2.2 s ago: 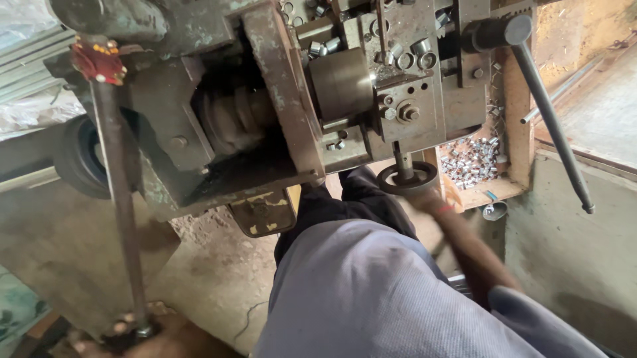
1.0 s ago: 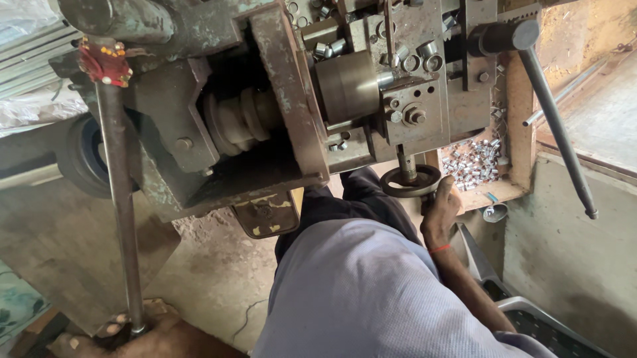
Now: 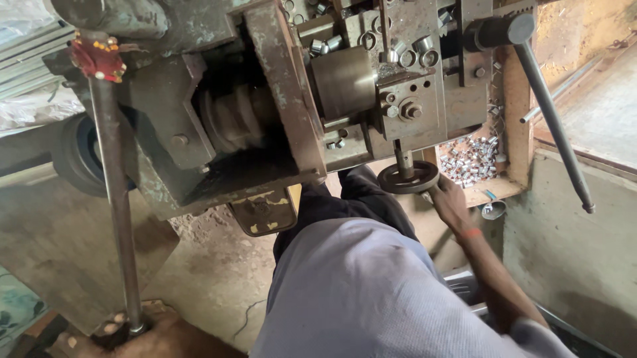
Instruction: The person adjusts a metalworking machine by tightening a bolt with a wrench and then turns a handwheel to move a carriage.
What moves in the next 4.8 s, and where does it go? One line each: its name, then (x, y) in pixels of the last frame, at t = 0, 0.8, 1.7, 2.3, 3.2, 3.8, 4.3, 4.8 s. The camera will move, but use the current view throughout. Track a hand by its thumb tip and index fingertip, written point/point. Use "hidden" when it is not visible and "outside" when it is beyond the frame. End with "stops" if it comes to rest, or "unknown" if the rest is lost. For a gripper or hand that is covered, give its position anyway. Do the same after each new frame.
left hand: (112, 330)/(69, 341) (113, 325)/(73, 340) (119, 313)/(71, 344) (114, 327)/(72, 347) (96, 330)/(57, 348) (106, 326)/(70, 346) (108, 321)/(72, 344) (111, 309)/(71, 340)
right hand: (420, 187)/(412, 184) (417, 187)/(411, 185) (456, 172)/(430, 196) (382, 187)/(382, 187) (403, 197)/(395, 190) (439, 179)/(414, 188) (455, 171)/(435, 196) (386, 189)/(386, 182)

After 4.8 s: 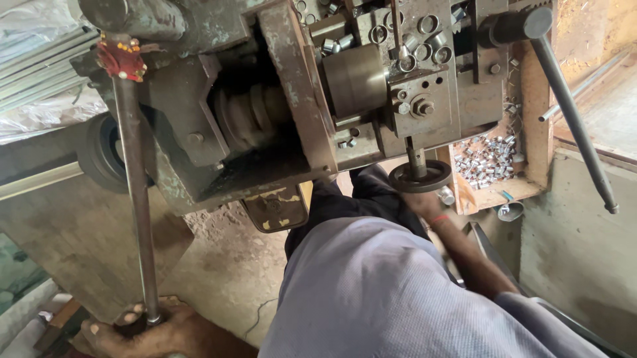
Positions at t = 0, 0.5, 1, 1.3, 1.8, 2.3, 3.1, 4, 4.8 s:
left hand: (131, 298)/(94, 326) (140, 304)/(100, 340) (133, 318)/(90, 336) (134, 317)/(91, 332) (125, 305)/(85, 331) (136, 303)/(97, 331) (132, 312)/(95, 334) (129, 311)/(92, 334) (129, 308)/(97, 329)
right hand: (399, 183)/(399, 176) (413, 181)/(409, 173) (427, 175)/(423, 172) (430, 180)/(417, 194) (470, 167)/(440, 190) (418, 182)/(411, 190) (415, 180)/(412, 169) (456, 171)/(432, 182) (401, 184)/(399, 189)

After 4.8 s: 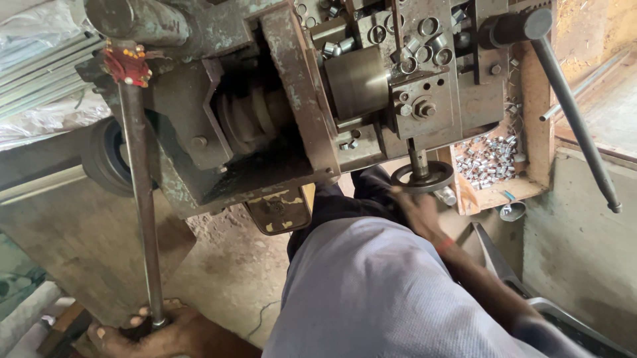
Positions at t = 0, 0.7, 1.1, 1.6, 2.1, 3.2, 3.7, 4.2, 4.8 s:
left hand: (131, 308)/(100, 327) (141, 304)/(104, 336) (135, 312)/(92, 335) (133, 304)/(97, 331) (140, 305)/(100, 333) (130, 317)/(94, 334) (133, 308)/(98, 336) (134, 314)/(99, 333) (142, 319)/(105, 334)
right hand: (402, 187)/(400, 193) (420, 183)/(410, 177) (435, 182)/(429, 175) (454, 178)/(429, 183) (466, 169)/(444, 196) (400, 191)/(393, 183) (406, 192)/(404, 201) (465, 173)/(438, 196) (414, 186)/(410, 196)

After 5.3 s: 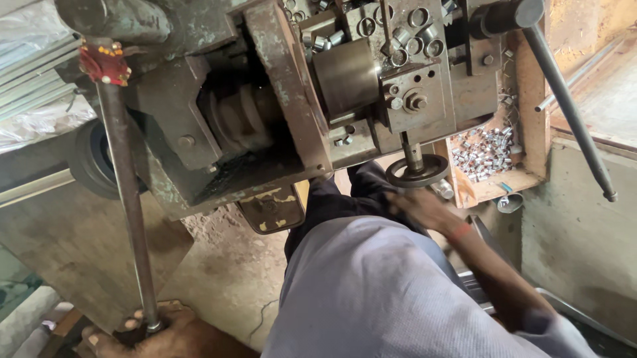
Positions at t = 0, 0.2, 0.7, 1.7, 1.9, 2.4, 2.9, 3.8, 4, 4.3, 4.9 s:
left hand: (133, 311)/(93, 338) (136, 309)/(105, 336) (131, 313)/(96, 334) (136, 319)/(96, 335) (134, 317)/(99, 334) (127, 314)/(93, 332) (127, 324)/(93, 332) (132, 313)/(96, 334) (131, 313)/(96, 335) (136, 320)/(103, 335) (139, 324)/(99, 335)
right hand: (396, 192)/(399, 193) (413, 178)/(408, 171) (422, 172)/(418, 167) (469, 162)/(444, 188) (431, 175)/(422, 195) (414, 197)/(410, 200) (392, 192)/(391, 192) (462, 166)/(437, 191) (465, 165)/(440, 190) (450, 167)/(435, 193) (403, 196)/(403, 200)

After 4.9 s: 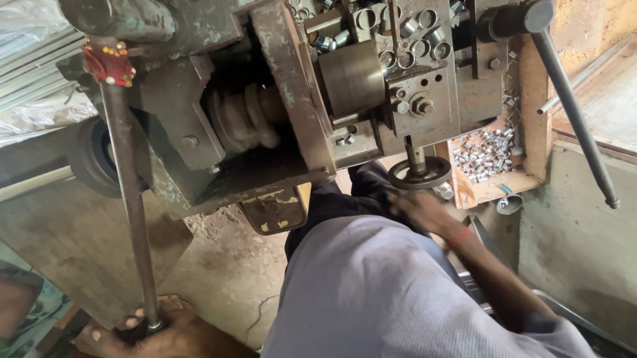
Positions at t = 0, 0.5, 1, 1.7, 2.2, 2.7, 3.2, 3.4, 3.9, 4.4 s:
left hand: (139, 326)/(99, 337) (137, 322)/(98, 341) (136, 321)/(100, 340) (134, 313)/(99, 339) (129, 316)/(93, 340) (132, 316)/(101, 339) (132, 314)/(101, 337) (132, 315)/(102, 338) (132, 315)/(101, 337) (133, 325)/(101, 339)
right hand: (405, 196)/(404, 200) (408, 194)/(403, 194) (434, 177)/(419, 195) (468, 163)/(444, 191) (414, 173)/(416, 171) (416, 178)/(414, 169) (418, 180)/(413, 171) (414, 189)/(408, 199) (461, 168)/(439, 194) (460, 164)/(440, 186)

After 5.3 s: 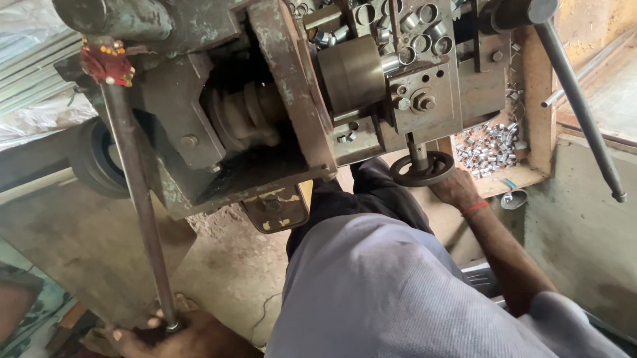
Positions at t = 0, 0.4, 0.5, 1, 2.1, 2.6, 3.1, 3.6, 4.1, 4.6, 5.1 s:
left hand: (141, 317)/(113, 334) (137, 317)/(108, 330) (136, 317)/(107, 331) (144, 325)/(110, 331) (135, 308)/(106, 329) (134, 317)/(100, 337) (136, 312)/(107, 334) (141, 310)/(107, 331) (150, 307)/(111, 332) (139, 321)/(106, 336) (138, 317)/(108, 335)
right hand: (424, 177)/(415, 169) (432, 173)/(427, 168) (410, 176)/(409, 172) (462, 168)/(435, 191) (423, 197)/(418, 200) (401, 191)/(396, 192) (423, 181)/(414, 195) (474, 161)/(450, 188) (420, 180)/(414, 191) (411, 194)/(404, 193) (416, 190)/(414, 182)

